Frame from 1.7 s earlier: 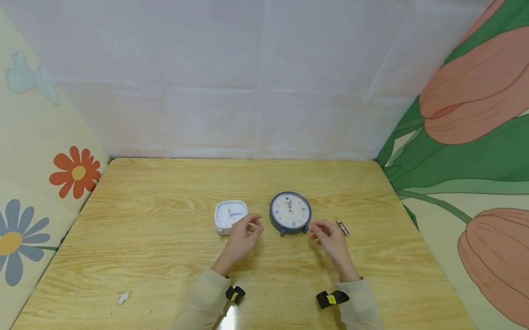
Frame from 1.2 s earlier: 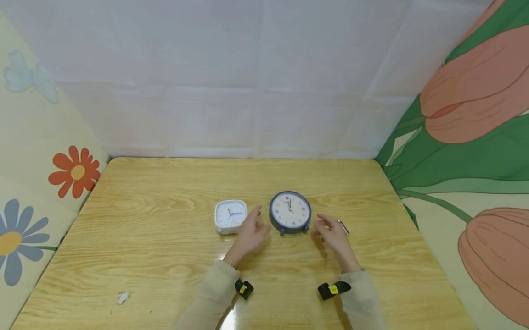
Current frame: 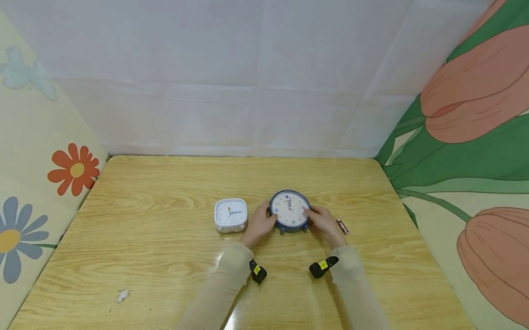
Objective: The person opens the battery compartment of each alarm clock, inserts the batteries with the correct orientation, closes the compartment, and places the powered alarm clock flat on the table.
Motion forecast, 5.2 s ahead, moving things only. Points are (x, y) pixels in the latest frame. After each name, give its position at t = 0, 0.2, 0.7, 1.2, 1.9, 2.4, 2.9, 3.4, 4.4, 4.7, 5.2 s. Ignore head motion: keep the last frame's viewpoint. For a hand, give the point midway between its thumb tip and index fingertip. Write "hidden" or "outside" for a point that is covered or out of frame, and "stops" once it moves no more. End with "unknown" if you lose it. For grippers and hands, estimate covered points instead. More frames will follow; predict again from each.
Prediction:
left hand: (276, 207) (275, 208) (275, 208) (277, 209) (278, 209) (281, 210) (286, 209) (288, 210) (287, 201) stops
right hand: (308, 210) (308, 210) (310, 208) (314, 203) (312, 199) (311, 198) (309, 199) (303, 201) stops

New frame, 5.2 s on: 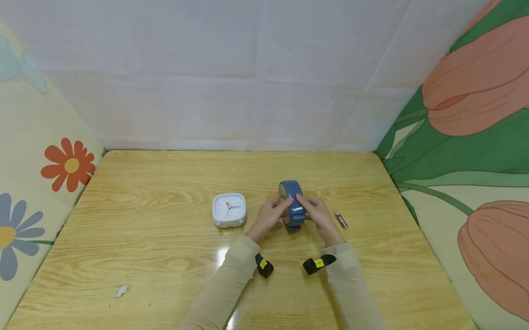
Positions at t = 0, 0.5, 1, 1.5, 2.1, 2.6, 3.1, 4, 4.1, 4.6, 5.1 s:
left hand: (288, 196) (287, 196) (285, 200) (281, 197) (276, 198) (275, 201) (275, 203) stops
right hand: (299, 197) (298, 199) (297, 201) (298, 201) (302, 202) (304, 201) (305, 200) (303, 201) (303, 201) (300, 202) (294, 210)

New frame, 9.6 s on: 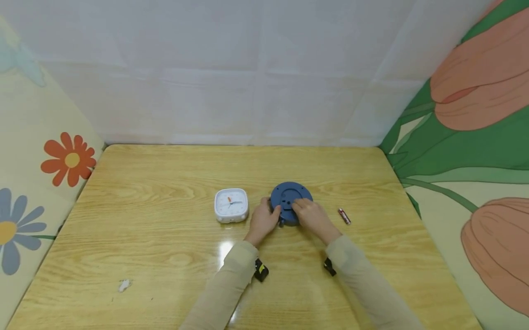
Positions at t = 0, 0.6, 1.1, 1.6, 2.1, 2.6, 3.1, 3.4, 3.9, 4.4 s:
blue battery cover: (289, 209) (288, 210) (289, 209) (291, 209) (294, 208) (308, 208) (319, 211) (323, 212) (324, 220) (323, 228)
right hand: (297, 209) (296, 213) (294, 212) (296, 211) (301, 211) (314, 211) (327, 213) (334, 212) (337, 221) (335, 228)

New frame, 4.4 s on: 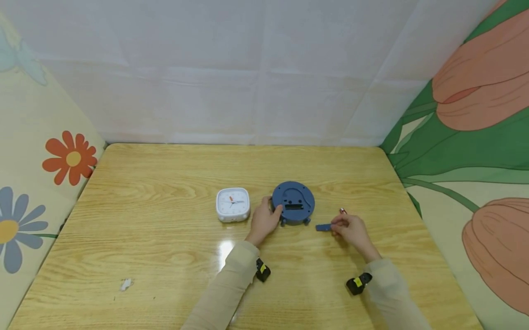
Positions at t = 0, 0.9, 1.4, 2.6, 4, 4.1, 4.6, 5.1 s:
red and black battery: (343, 212) (343, 212) (343, 212) (346, 214) (341, 211) (341, 211) (334, 207) (330, 206)
right hand: (336, 227) (336, 231) (339, 225) (351, 216) (345, 216) (345, 215) (338, 211) (332, 209)

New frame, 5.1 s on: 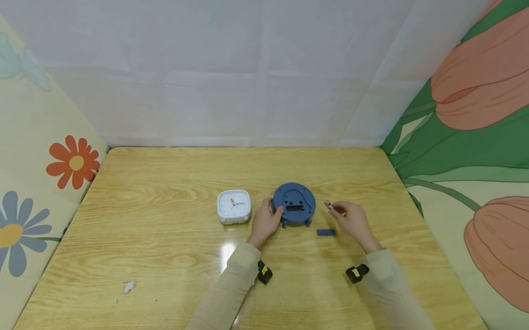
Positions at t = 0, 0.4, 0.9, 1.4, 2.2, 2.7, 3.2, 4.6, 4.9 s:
red and black battery: (330, 206) (325, 204) (321, 200) (313, 199) (303, 200) (300, 201) (297, 202) (292, 206) (291, 207)
right hand: (333, 210) (329, 207) (323, 200) (313, 200) (304, 201) (300, 202) (298, 204) (291, 208) (290, 210)

